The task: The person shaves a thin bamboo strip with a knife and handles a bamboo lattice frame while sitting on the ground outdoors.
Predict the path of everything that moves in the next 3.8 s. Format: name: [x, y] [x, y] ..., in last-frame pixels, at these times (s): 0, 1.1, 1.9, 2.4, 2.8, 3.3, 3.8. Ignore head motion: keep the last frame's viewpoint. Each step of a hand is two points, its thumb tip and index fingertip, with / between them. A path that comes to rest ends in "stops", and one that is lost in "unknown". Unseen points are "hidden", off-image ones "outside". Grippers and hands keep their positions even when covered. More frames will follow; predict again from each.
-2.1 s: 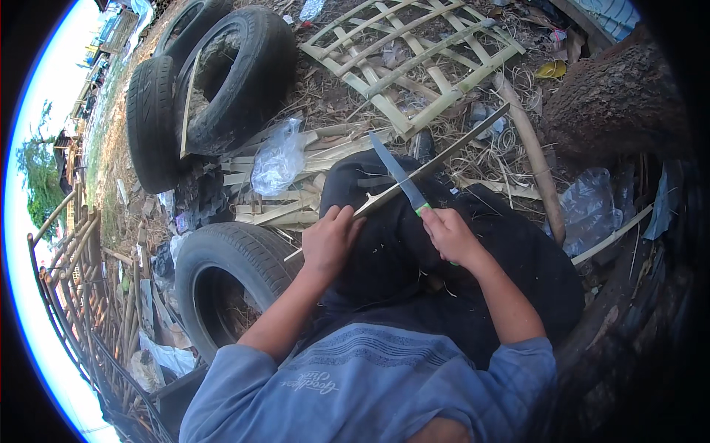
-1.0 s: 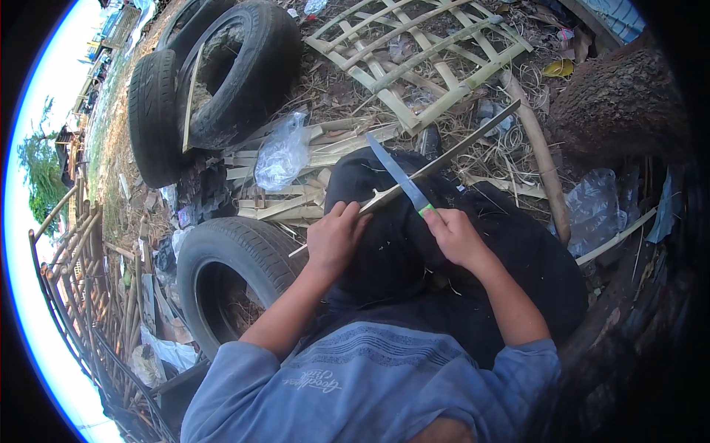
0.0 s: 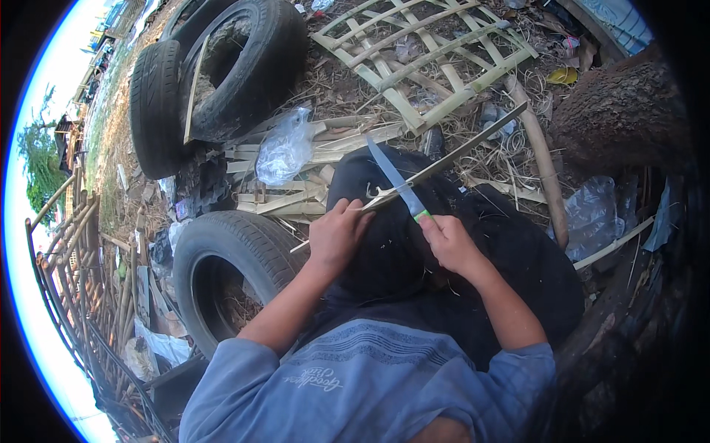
knife with green handle: [407, 194] [418, 195] [420, 203] [413, 202] [411, 202] [409, 203] [432, 170]
thin bamboo strip: [417, 178] [401, 193] stops
right hand: [422, 215]/[434, 237] [426, 218]/[431, 248] [427, 217]/[430, 248] [422, 218]/[426, 250] [419, 219]/[424, 251] [416, 219]/[420, 249] [397, 203]/[407, 187]

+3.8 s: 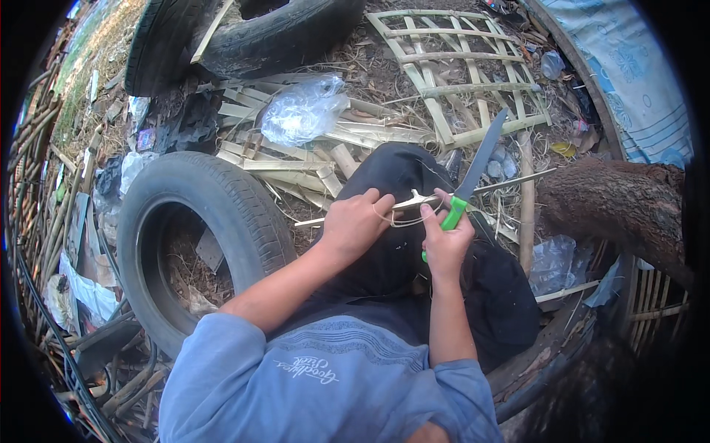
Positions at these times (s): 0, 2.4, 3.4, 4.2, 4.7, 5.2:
knife with green handle: [466, 188] [549, 223] [519, 158] [512, 198] [511, 202] [447, 203]
thin bamboo strip: [428, 199] [529, 218] [414, 211] [426, 203] [426, 202] [423, 208]
left hand: [397, 215]/[383, 209] [440, 242]/[449, 207] [365, 178]/[363, 165] [349, 221]/[322, 234] stops
right hand: [426, 206]/[434, 194] [508, 224]/[508, 225] [510, 203]/[522, 193] [510, 221]/[500, 229] [505, 222]/[498, 228] [451, 223]/[463, 233]

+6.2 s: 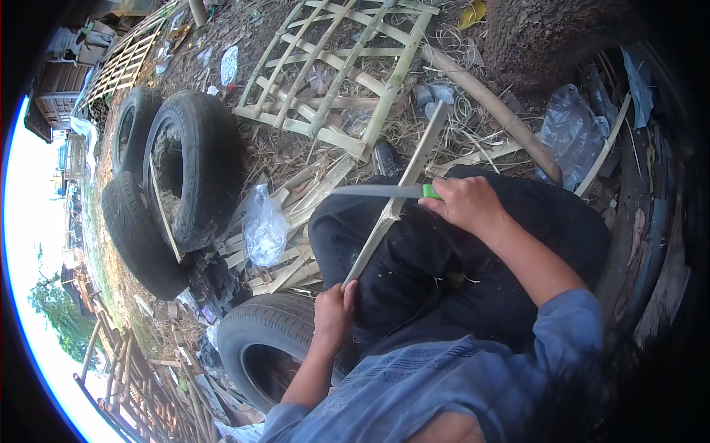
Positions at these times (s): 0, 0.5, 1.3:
knife with green handle: [406, 192] [489, 127] [471, 134]
right hand: [425, 201]/[445, 193] [499, 147]/[511, 157] [478, 150]/[489, 158]

